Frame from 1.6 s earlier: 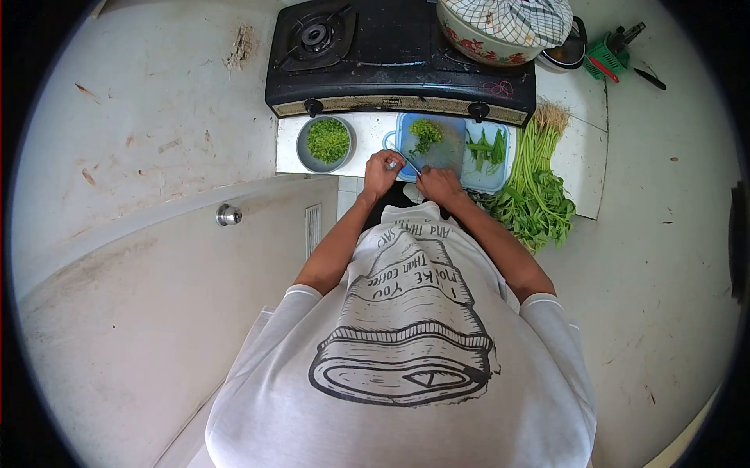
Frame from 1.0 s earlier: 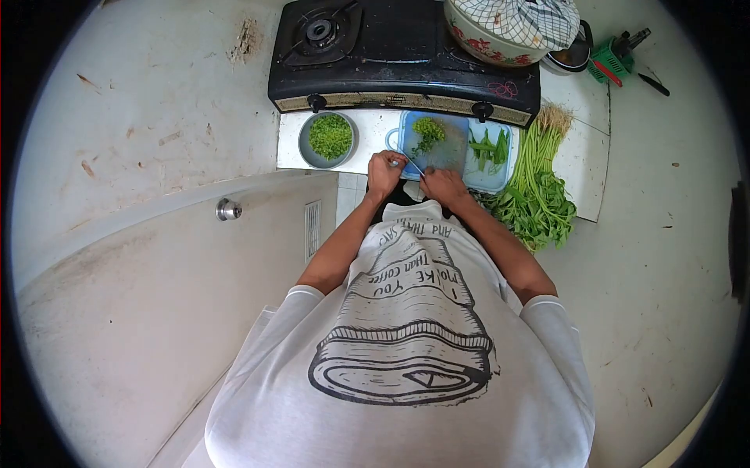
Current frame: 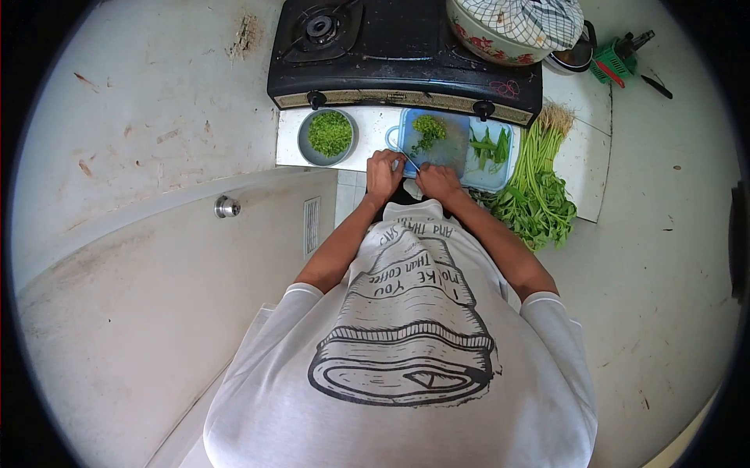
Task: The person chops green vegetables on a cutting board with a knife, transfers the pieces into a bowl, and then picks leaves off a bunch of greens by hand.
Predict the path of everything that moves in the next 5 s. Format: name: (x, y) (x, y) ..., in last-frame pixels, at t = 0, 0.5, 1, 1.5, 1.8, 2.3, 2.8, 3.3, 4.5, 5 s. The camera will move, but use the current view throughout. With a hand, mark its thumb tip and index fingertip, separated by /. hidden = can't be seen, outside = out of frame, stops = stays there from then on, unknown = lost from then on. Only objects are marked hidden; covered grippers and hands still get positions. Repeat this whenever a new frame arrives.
kitchen knife with red handle: (415, 165) (417, 166) (415, 165) (416, 166) (414, 166) (415, 164) (412, 164) (414, 163) (412, 166) (422, 149)

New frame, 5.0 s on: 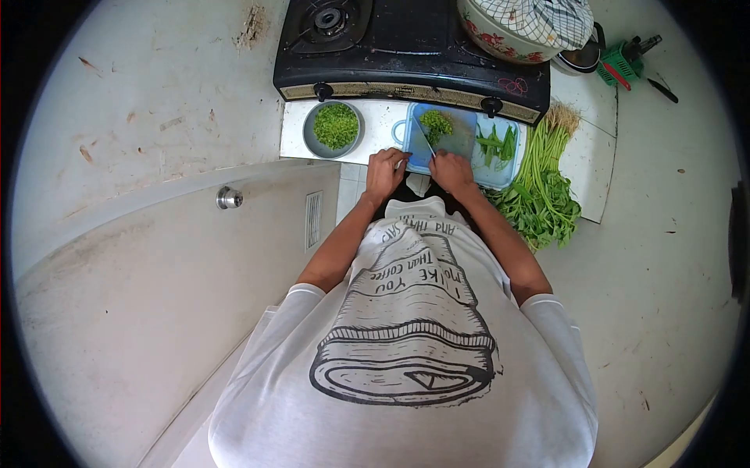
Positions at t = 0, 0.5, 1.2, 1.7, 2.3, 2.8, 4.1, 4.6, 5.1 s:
kitchen knife with red handle: (429, 144) (432, 140) (451, 159) (450, 139) (446, 148) (442, 164) (502, 220) (507, 221) (516, 231)
left hand: (404, 161)/(409, 155) (416, 154)/(418, 134) (415, 141)/(427, 116) (405, 137)/(416, 117) (411, 135)/(432, 119) (414, 133)/(430, 119) (481, 137)/(489, 137) (494, 149)/(502, 152) (496, 162)/(499, 165)
right hand: (431, 160)/(441, 163) (439, 159)/(449, 154) (463, 174)/(472, 169) (459, 149)/(468, 145) (450, 165)/(463, 160) (442, 183)/(453, 182) (495, 228)/(500, 231) (503, 228)/(507, 231) (507, 237)/(510, 239)

